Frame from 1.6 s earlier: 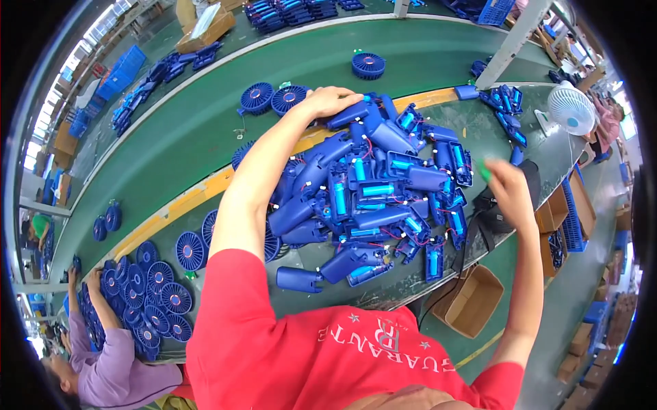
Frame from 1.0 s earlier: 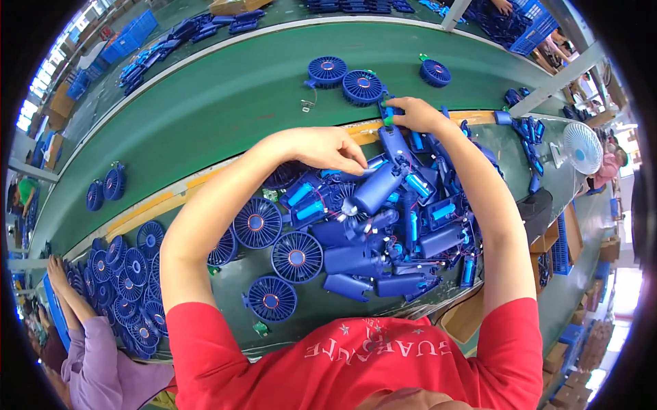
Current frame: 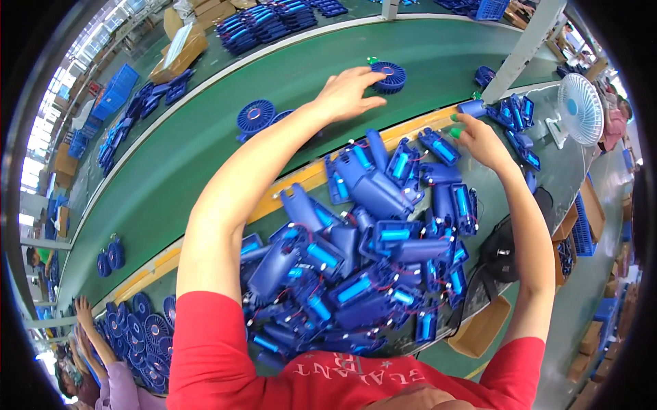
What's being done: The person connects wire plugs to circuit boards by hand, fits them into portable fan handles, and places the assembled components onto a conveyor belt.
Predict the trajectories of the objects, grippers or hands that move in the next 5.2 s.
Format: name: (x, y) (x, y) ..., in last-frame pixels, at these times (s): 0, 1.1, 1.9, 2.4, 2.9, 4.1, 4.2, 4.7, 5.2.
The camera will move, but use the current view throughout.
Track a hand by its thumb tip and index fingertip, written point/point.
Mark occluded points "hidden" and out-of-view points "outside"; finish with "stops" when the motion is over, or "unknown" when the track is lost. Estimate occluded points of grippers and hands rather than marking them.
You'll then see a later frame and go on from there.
blue fan head with wired circuit board: (388, 77) (241, 151) stops
blue fan head with wired circuit board: (286, 117) (263, 130) (283, 112) (295, 105) (306, 103) (377, 80) stops
blue fan head with wired circuit board: (257, 117) (257, 117) (257, 117) (257, 117) (257, 117) (302, 96) (303, 97) (310, 101) (321, 101)
blue fan handle with battery: (439, 147) (364, 137) (351, 136) (345, 137) (344, 135) (380, 65) stops
left hand: (386, 108)/(387, 81) (323, 122)/(327, 104) (331, 126)/(335, 118) (332, 126)/(337, 121) (331, 130)/(332, 121) (319, 122)/(333, 115) (319, 129)/(331, 119) (322, 133)/(326, 123) (327, 136)/(331, 128)
right hand: (465, 142)/(464, 135) (366, 117)/(359, 112) (346, 117)/(345, 127) (346, 117)/(345, 128) (340, 122)/(343, 128) (357, 130)/(349, 129) (351, 131)/(344, 131) (342, 133)/(339, 135) (342, 135)/(340, 138)

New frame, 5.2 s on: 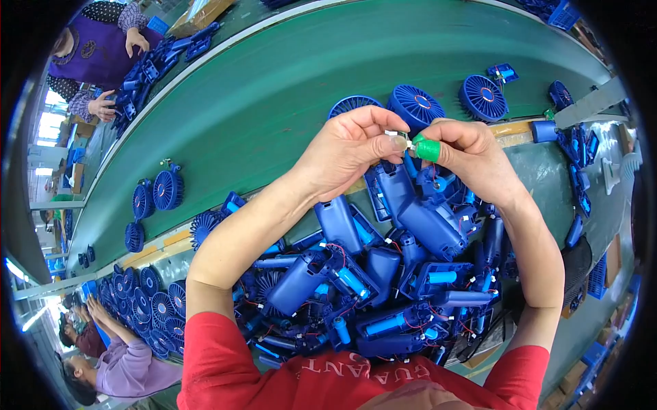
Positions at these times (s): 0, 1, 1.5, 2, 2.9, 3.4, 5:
blue fan head with wired circuit board: (354, 108) (383, 97) (293, 108) (297, 104) (328, 115) (346, 104) (380, 56)
blue fan head with wired circuit board: (416, 108) (444, 85) (420, 71) stops
blue fan head with wired circuit board: (167, 190) (167, 190) (167, 190) (167, 190) (167, 190) (167, 190) (258, 147)
blue fan handle with battery: (435, 182) (473, 96) (445, 69) (445, 69) (445, 69) (445, 69) hidden
blue fan handle with battery: hidden (454, 175) (448, 166) (402, 170) (388, 186) (381, 158) (400, 116)
left hand: (400, 148)/(407, 134) (405, 151)/(409, 136) (292, 131)/(294, 120) (331, 155)/(336, 140) (359, 165)/(367, 148) (363, 148)/(363, 126) (330, 165)/(332, 150)
right hand: (421, 151)/(415, 151) (488, 86)/(485, 66) (475, 137)/(467, 131) (393, 137)/(384, 131) (384, 163)/(381, 161) (392, 135)/(385, 123) (433, 138)/(430, 132)

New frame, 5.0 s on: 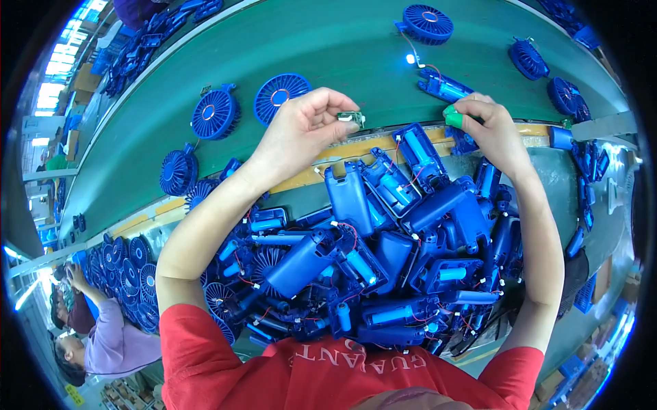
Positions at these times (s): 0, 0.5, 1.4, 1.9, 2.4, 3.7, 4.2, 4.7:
blue fan head with wired circuit board: (281, 98) (301, 112) (360, 83) (486, 68) stops
blue fan head with wired circuit board: (215, 114) (215, 114) (215, 114) (260, 75) (247, 106) (395, 80) (367, 88) (380, 93)
blue fan handle with battery: (463, 140) (417, 177) (434, 161) (542, 75) stops
blue fan handle with battery: (419, 154) (419, 154) (419, 154) (419, 154) (476, 147) (472, 175) (438, 177) (434, 186)
left hand: (351, 135)/(355, 119) (396, 150)/(405, 133) (407, 135)/(407, 118) (323, 99)/(306, 71) (316, 108)/(310, 90) (401, 140)/(396, 129) (399, 152)/(405, 131) (405, 159)/(415, 138)
right hand: (461, 123)/(457, 116) (433, 146)/(423, 138) (421, 131)/(417, 132) (426, 134)/(419, 109) (487, 128)/(486, 114) (450, 146)/(441, 145) (429, 150)/(421, 152) (425, 156)/(419, 159)

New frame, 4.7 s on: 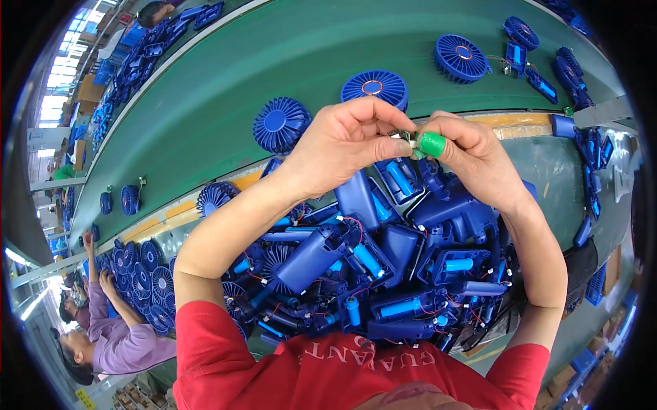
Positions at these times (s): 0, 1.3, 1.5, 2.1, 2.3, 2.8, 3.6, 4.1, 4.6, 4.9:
blue fan head with wired circuit board: (374, 90) (518, 59) stops
blue fan head with wired circuit board: (281, 124) (271, 106) (280, 104) (302, 91) (320, 85) (332, 90) (372, 87) (371, 93) (399, 99) (416, 79)
blue fan handle with battery: (431, 176) (477, 65) stops
blue fan handle with battery: (399, 178) (397, 172) (398, 160) (399, 152) (410, 157) (429, 161) (438, 163) (432, 168) (442, 170) (437, 122)
left hand: (405, 153)/(413, 132) (318, 139)/(326, 125) (329, 149)/(338, 134) (354, 136)/(342, 128) (360, 130)/(361, 112) (380, 142)/(389, 124) (390, 145)/(397, 125) (389, 151)/(397, 133) (401, 157)/(407, 139) (385, 109)/(388, 91)
right hand: (424, 149)/(419, 153) (393, 136)/(387, 121) (402, 128)/(394, 117) (395, 126)/(387, 118) (402, 125)/(393, 120) (412, 124)/(406, 135) (419, 138)/(407, 136) (410, 149)/(404, 147) (415, 154)/(412, 155) (476, 97)/(470, 82)

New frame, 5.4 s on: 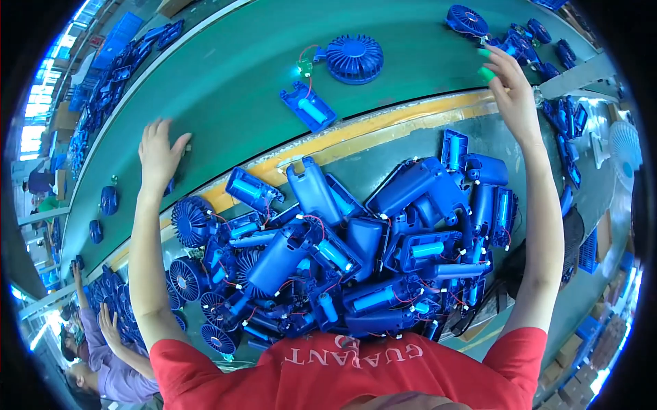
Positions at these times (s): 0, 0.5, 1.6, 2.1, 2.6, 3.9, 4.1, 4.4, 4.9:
blue fan head with wired circuit board: (167, 182) (126, 208) (100, 297) (109, 338) (118, 340) (98, 315) stops
blue fan head with wired circuit board: (109, 200) (109, 200) (109, 200) (109, 200) (109, 200) (117, 218) (117, 227) (119, 252) (135, 322)
blue fan handle with battery: hidden hidden (269, 197) (182, 316) (179, 340) (122, 323) stops
blue fan handle with battery: hidden hidden hidden hidden hidden hidden (263, 260) (233, 293) (167, 329)
left hand: (213, 145)/(210, 123) (202, 168)/(195, 157) (173, 241)/(170, 228) (182, 288)/(183, 274) (181, 305)/(181, 285) (155, 189)/(151, 182) (149, 198)/(144, 195) (152, 248)/(153, 220) (177, 293)/(182, 273)
right hand: (495, 79)/(493, 62) (339, 198)/(337, 174) (264, 176)/(274, 170) (192, 288)/(196, 277) (186, 313)/(191, 303) (295, 229)/(298, 212) (296, 234)/(300, 216) (260, 230)/(258, 216) (190, 290)/(195, 275)

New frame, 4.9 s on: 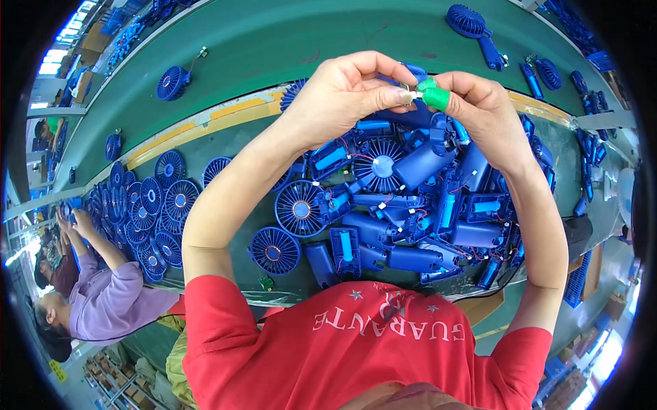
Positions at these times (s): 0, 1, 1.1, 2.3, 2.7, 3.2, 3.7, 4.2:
blue fan head with wired circuit board: (407, 75) (373, 17) stops
blue fan head with wired circuit board: (295, 96) (311, 99) (307, 104) (253, 85) (275, 91) (297, 77) (293, 78) (298, 79)
blue fan handle with battery: (419, 115) (377, 53) stops
blue fan handle with battery: hidden hidden hidden (409, 111) (405, 123) (386, 126) (381, 133) (385, 133)
left hand: (405, 100)/(412, 88) (314, 126)/(334, 87) (308, 136)/(328, 90) (307, 109)/(319, 92) (307, 98)/(310, 84) (332, 123)/(332, 100) (338, 128)/(344, 103) (337, 125)/(338, 104)
right hand: (432, 99)/(421, 96) (350, 104)/(343, 91) (348, 105)/(340, 92) (421, 88)/(407, 86) (387, 101)/(382, 105) (366, 108)/(359, 105) (360, 116)/(354, 118) (354, 115)/(350, 125)

